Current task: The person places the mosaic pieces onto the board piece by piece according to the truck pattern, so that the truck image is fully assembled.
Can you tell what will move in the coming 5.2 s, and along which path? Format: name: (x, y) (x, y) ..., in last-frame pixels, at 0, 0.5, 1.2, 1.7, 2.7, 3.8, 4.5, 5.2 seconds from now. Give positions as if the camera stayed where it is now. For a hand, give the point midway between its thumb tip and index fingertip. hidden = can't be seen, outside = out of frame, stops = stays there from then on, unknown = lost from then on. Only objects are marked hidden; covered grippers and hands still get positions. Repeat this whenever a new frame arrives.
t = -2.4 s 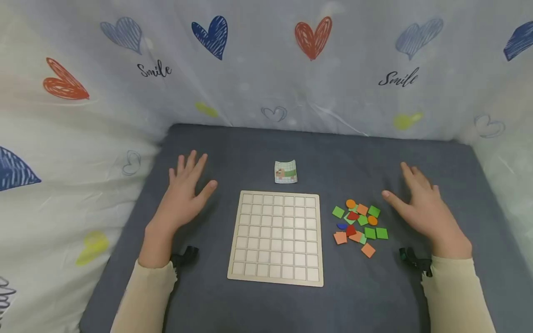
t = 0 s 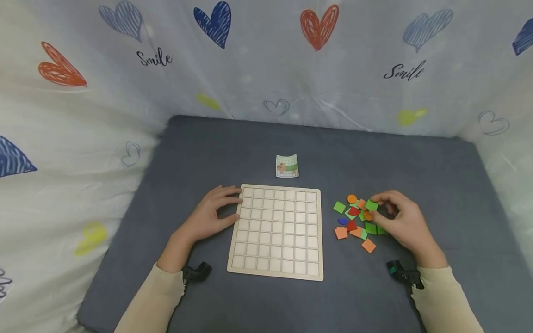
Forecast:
green square tile: (371, 206) (329, 220) (315, 229) stops
right hand: (368, 208) (327, 224) (311, 232) (310, 233) (316, 225) (337, 205) (337, 208) (331, 210)

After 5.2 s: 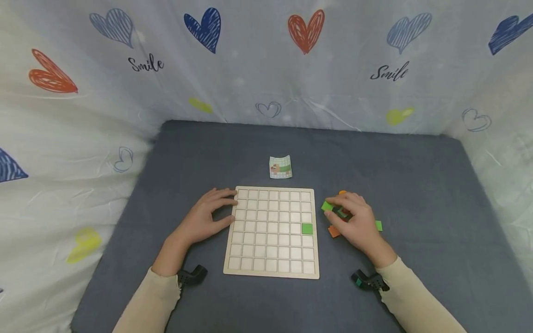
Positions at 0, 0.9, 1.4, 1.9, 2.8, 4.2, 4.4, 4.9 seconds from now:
green square tile: (327, 206) (308, 238) stops
right hand: (324, 208) (304, 240) (304, 242) (305, 243) (311, 235) (364, 228) stops

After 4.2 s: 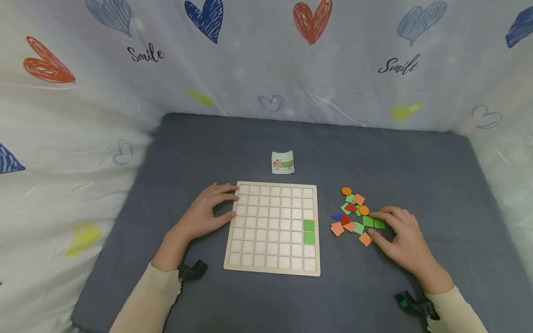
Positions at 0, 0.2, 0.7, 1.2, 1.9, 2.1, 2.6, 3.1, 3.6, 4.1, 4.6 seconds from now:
green square tile: (368, 221) (366, 222) (369, 221) (369, 219) (331, 225) (316, 225) (301, 224) stops
right hand: (368, 226) (367, 227) (369, 225) (369, 222) (330, 228) (316, 228) (300, 227) stops

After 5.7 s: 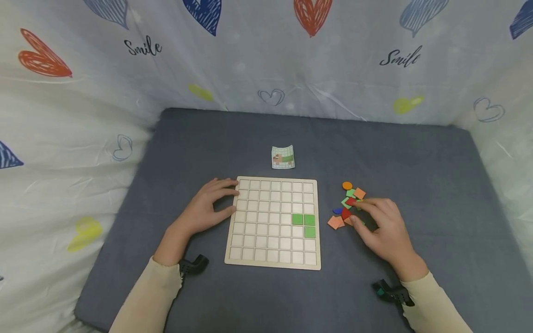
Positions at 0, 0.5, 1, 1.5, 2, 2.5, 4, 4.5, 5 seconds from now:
green square tile: (381, 220) (381, 220) (380, 219) (381, 218) (383, 215) (383, 215) (325, 227) (302, 229) (297, 229)
right hand: (351, 212) (378, 217) (380, 222) (379, 221) (383, 219) (382, 219) (323, 229) (301, 232) (295, 232)

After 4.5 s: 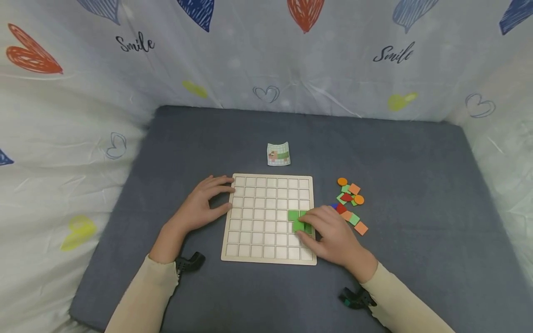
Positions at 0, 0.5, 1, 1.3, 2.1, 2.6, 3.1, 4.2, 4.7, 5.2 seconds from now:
right hand: (296, 228) (291, 228) (291, 229) (291, 230) (291, 228) (317, 203) (339, 192) (345, 190) stops

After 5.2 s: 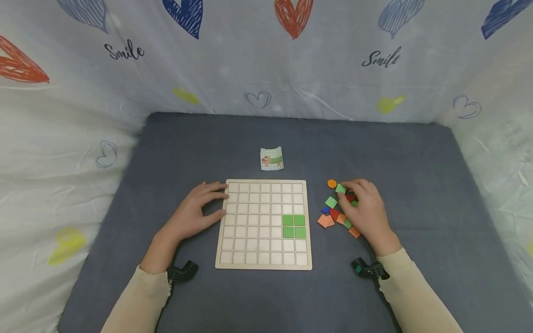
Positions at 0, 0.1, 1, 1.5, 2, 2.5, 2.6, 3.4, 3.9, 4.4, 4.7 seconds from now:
light green square tile: (341, 189) (341, 189) (325, 192) (295, 208) (278, 215) stops
right hand: (339, 191) (339, 191) (324, 194) (292, 209) (276, 217) (274, 220) (274, 220) (273, 219) (276, 216) (300, 203) (322, 196)

